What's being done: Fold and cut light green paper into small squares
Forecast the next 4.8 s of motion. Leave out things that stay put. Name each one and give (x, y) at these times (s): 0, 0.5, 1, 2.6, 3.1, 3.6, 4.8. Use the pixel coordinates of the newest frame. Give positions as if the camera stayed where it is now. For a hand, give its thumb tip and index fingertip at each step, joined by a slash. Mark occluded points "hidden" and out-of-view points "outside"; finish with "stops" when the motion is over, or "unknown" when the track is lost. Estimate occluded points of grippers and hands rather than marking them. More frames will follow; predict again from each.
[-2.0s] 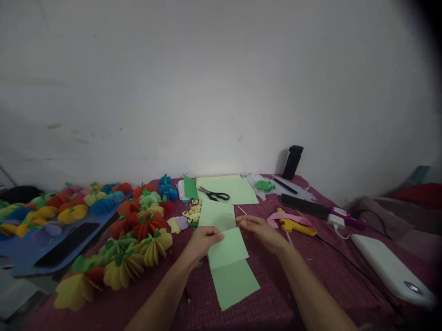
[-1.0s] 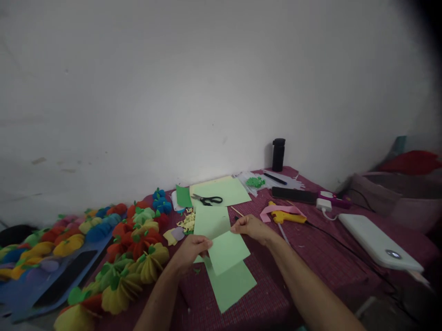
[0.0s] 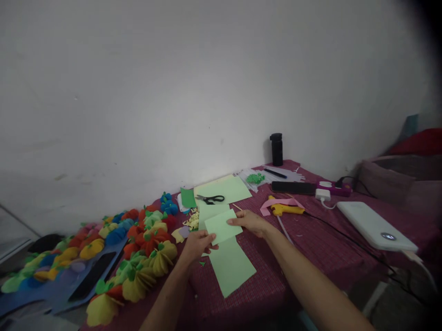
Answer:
small folded light green paper: (223, 227) (223, 222) (230, 201) (231, 202) (234, 198) (237, 196) (236, 224)
light green paper sheet: (213, 215) (213, 215) (216, 229) (227, 232) (227, 230) (227, 211) (223, 205)
left hand: (218, 234)/(214, 241) (208, 226)/(207, 233) (204, 228)/(198, 221) (209, 220)/(206, 221) (209, 221)/(206, 216) (215, 196)/(213, 194) unknown
right hand: (229, 222)/(231, 226) (231, 221)/(235, 225) (237, 205)/(238, 206) (237, 206)/(238, 207) (239, 203)/(241, 204) (242, 200)/(241, 202) (246, 227)/(242, 227)

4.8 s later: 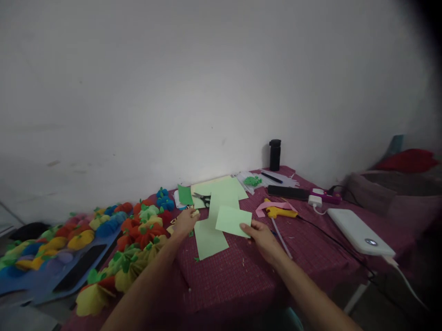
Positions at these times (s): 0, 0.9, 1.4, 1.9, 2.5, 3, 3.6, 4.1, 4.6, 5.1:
small folded light green paper: (233, 222) (227, 248) (228, 270) (230, 272) (225, 270) (221, 272) (228, 277) (229, 277) (226, 274) (225, 275)
right hand: (243, 225)/(239, 225) (243, 255)/(248, 269) (242, 254)/(246, 266) (241, 254)/(247, 265) (242, 271)/(251, 284) (235, 257)/(240, 269) (247, 267)/(243, 264) (251, 273)/(240, 268) (256, 278)/(241, 269) (258, 279)/(242, 269)

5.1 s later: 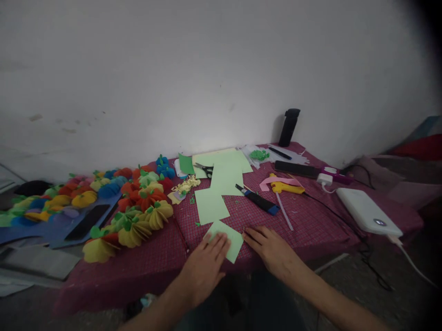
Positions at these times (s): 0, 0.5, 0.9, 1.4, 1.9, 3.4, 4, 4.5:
blue and black utility knife: (259, 200) (259, 200) (259, 200) (258, 204) (277, 271) (273, 265) (265, 258) (262, 256)
left hand: (226, 271)/(232, 243) (228, 269)/(235, 253) (223, 267)/(233, 258) (224, 268)/(231, 239) (222, 263)/(229, 240) (238, 270)/(234, 230) (235, 270)/(233, 229) (234, 267)/(232, 227)
right hand: (257, 245)/(242, 236) (258, 246)/(241, 237) (260, 218)/(252, 209) (264, 210)/(257, 198) (299, 285)/(274, 262) (290, 279)/(267, 258) (280, 269)/(259, 251) (275, 265)/(255, 248)

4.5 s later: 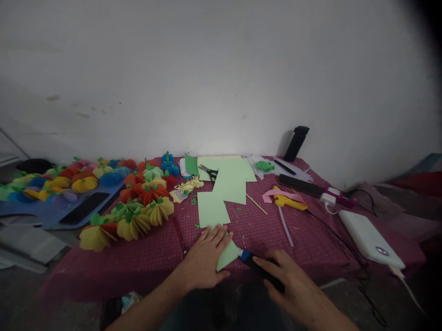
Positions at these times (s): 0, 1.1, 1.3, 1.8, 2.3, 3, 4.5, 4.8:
small folded light green paper: (224, 249) (228, 243) (232, 248) (233, 251) (233, 252) hidden (233, 250) (233, 250)
blue and black utility knife: (262, 268) (275, 271) (280, 276) (279, 273) (278, 271) (271, 263) (266, 252) (264, 249)
left hand: (231, 276)/(233, 234) (232, 267)/(243, 253) (239, 274)/(248, 250) (239, 256)/(242, 234) (239, 256)/(241, 233) unknown
right hand: (273, 280)/(254, 258) (281, 284)/(264, 261) (289, 290)/(270, 266) (286, 287)/(267, 264) (285, 284)/(268, 262) (279, 275)/(263, 255) (271, 264)/(257, 245) (270, 260)/(255, 243)

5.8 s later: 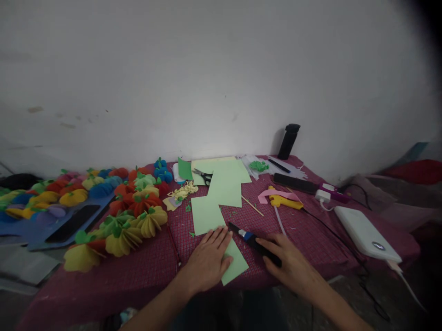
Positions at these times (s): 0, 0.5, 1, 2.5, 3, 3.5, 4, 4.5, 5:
small folded light green paper: (229, 258) (227, 259) (222, 248) (226, 215) (228, 217) (225, 217) (225, 216) (223, 219) (222, 222)
blue and black utility knife: (260, 247) (250, 211) (240, 205) stops
left hand: (233, 258)/(234, 234) (214, 282)/(230, 255) (223, 267)/(229, 257) (222, 212)/(224, 213) (218, 212)/(224, 212) (220, 213)/(215, 207) (221, 216)/(218, 203) (223, 212)/(223, 217) (222, 214)/(220, 221)
right hand: (269, 255)/(257, 239) (254, 216)/(249, 207) (249, 243)/(244, 233) (234, 206)/(233, 215) (234, 210)/(230, 210) (230, 214)/(229, 208) (230, 212)/(232, 220) (229, 215)/(232, 224) (226, 218)/(231, 227)

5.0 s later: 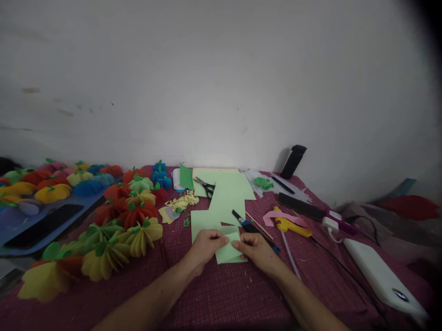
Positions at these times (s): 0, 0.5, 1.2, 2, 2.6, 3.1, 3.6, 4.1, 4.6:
left hand: (230, 237)/(226, 245) (230, 237)/(227, 245) (232, 237)/(232, 247) (228, 232)/(229, 242) (234, 243)/(229, 235) (228, 232)/(227, 244) (234, 240)/(232, 251) (227, 234)/(224, 246) (234, 240)/(231, 256)
right hand: (235, 242)/(238, 253) (236, 240)/(239, 252) (238, 237)/(243, 246) (238, 243)/(244, 252) (237, 242)/(243, 251) (237, 242)/(242, 252) (237, 240)/(238, 245) (247, 231)/(247, 238) (238, 240)/(241, 247)

